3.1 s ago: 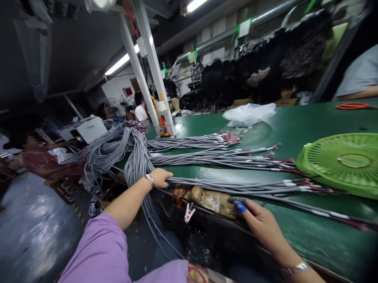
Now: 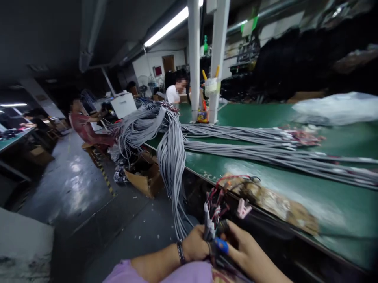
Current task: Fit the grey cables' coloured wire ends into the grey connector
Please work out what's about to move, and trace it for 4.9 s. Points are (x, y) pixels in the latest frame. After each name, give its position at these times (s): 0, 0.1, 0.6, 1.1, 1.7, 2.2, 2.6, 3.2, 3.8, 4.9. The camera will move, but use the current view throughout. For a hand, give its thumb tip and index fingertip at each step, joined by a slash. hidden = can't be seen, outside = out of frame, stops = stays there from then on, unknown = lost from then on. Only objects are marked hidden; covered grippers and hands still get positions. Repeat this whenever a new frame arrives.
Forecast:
bundle of grey cables with coloured wire ends: (210, 226) (217, 230) (219, 228) (207, 216) (209, 216) (217, 223) (219, 224) (219, 224) (212, 216) (214, 217)
left hand: (228, 256)/(221, 253) (240, 266)/(233, 257) (240, 259)/(235, 243) (222, 228)/(223, 224) (223, 223)/(225, 232) (235, 237)/(235, 246) (238, 242)/(237, 246) (238, 238)/(235, 248) (230, 228)/(229, 238) (233, 228)/(234, 243)
right hand: (216, 241)/(221, 241) (217, 237)/(224, 239) (223, 241)/(227, 238) (231, 235)/(235, 233) (229, 248)/(220, 224) (234, 249)/(219, 225) (235, 250)/(223, 226) (238, 231)/(240, 236) (236, 225)/(233, 227) (241, 223)/(240, 231)

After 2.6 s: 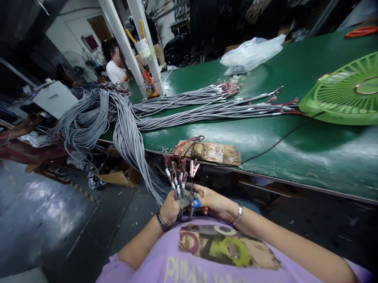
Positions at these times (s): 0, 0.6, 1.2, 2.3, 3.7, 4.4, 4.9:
bundle of grey cables with coloured wire ends: (178, 189) (177, 190) (170, 187) (172, 186) (171, 186) (173, 180) (177, 180)
left hand: (192, 196)/(195, 198) (193, 193)/(193, 201) (186, 188)/(187, 196) (188, 187)/(192, 198) (186, 185)/(188, 196) (189, 185)/(185, 191) (192, 184)/(188, 189)
right hand: (191, 204)/(184, 188) (188, 190)/(193, 191) (186, 186)/(187, 187) (190, 182)/(193, 187) (190, 185)/(193, 189) (196, 165)/(192, 174) (197, 161)/(192, 168)

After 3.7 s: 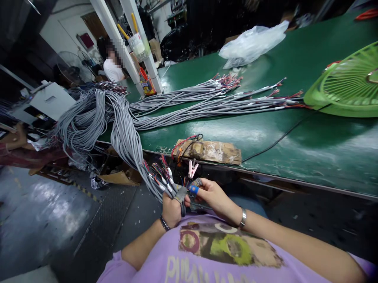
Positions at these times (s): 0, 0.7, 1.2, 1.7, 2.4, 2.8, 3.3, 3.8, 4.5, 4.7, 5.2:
bundle of grey cables with coloured wire ends: (169, 188) (172, 182) (176, 181) (172, 186) (172, 182) (171, 185) (172, 182) (172, 181) (171, 181) (173, 181) (170, 187)
left hand: (185, 187)/(187, 198) (187, 187)/(184, 193) (190, 186)/(187, 191) (189, 189)/(189, 200) (190, 186)/(189, 194) (189, 187)/(189, 198) (189, 183)/(190, 194) (189, 183)/(189, 192) (187, 182)/(188, 190) (189, 182)/(189, 191) (186, 187)/(189, 200)
right hand: (189, 187)/(193, 190) (194, 166)/(191, 175) (195, 161)/(190, 169) (196, 165)/(192, 171) (195, 163)/(191, 165) (198, 161)/(190, 167) (196, 165)/(190, 168) (196, 165)/(192, 170) (195, 165)/(192, 169) (195, 165)/(192, 170) (189, 184)/(188, 187)

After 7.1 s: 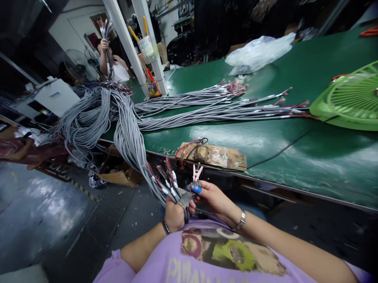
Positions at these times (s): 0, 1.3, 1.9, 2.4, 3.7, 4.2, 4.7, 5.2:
bundle of grey cables with coloured wire ends: (172, 190) (174, 191) (170, 189) (176, 182) (179, 192) (171, 191) (171, 186) (173, 185)
left hand: (189, 191)/(193, 202) (193, 192)/(193, 202) (188, 190)/(189, 200) (193, 187)/(193, 195) (198, 197)/(198, 208) (188, 190)/(189, 197) (189, 186)/(191, 196) (192, 186)/(193, 194)
right hand: (193, 187)/(194, 192) (192, 190)/(195, 193) (200, 180)/(198, 189) (201, 166)/(195, 173) (196, 194)/(199, 198) (195, 194)/(197, 197) (202, 165)/(196, 174) (201, 165)/(195, 171)

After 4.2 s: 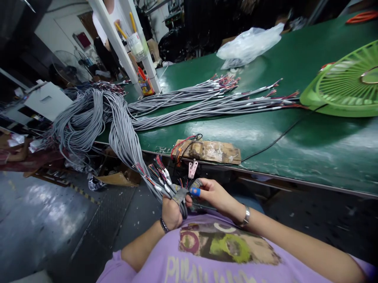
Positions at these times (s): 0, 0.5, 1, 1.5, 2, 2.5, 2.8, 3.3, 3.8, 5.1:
bundle of grey cables with coloured wire ends: (167, 189) (168, 184) (170, 183) (171, 188) (175, 188) (169, 183) (173, 182) (173, 184) (169, 185) (171, 188)
left hand: (184, 187)/(186, 194) (185, 183)/(188, 193) (188, 183)/(189, 191) (189, 189)/(192, 200) (193, 192)/(194, 205) (188, 183)/(192, 194) (191, 182)/(194, 196) (191, 184)/(193, 196) (189, 187)/(190, 197) (191, 189)/(191, 200)
right hand: (191, 191)/(194, 193) (197, 161)/(192, 170) (195, 161)/(190, 168) (193, 184)/(196, 187) (191, 185)/(197, 188) (196, 161)/(191, 171) (195, 162)/(192, 171) (196, 161)/(192, 170) (195, 163)/(192, 173) (188, 185)/(190, 187)

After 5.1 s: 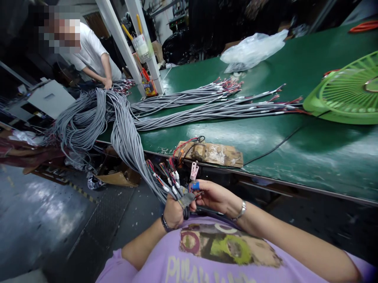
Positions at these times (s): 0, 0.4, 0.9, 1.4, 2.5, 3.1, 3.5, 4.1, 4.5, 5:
bundle of grey cables with coloured wire ends: (173, 189) (167, 184) (172, 183) (172, 186) (169, 193) (175, 193) (181, 193) (176, 193) (173, 192) (173, 184)
left hand: (193, 191)/(193, 202) (186, 186)/(187, 196) (189, 184)/(192, 195) (190, 187)/(192, 198) (186, 191)/(189, 198) (191, 193)/(193, 202) (198, 198)/(198, 206) (192, 195)/(195, 205) (188, 192)/(192, 201) (191, 188)/(192, 195)
right hand: (190, 186)/(192, 189) (198, 172)/(194, 178) (198, 163)/(192, 171) (200, 170)/(194, 179) (195, 193)/(199, 196) (191, 188)/(193, 193) (193, 193)/(195, 197) (189, 189)/(191, 195) (190, 188)/(193, 193) (199, 165)/(195, 175)

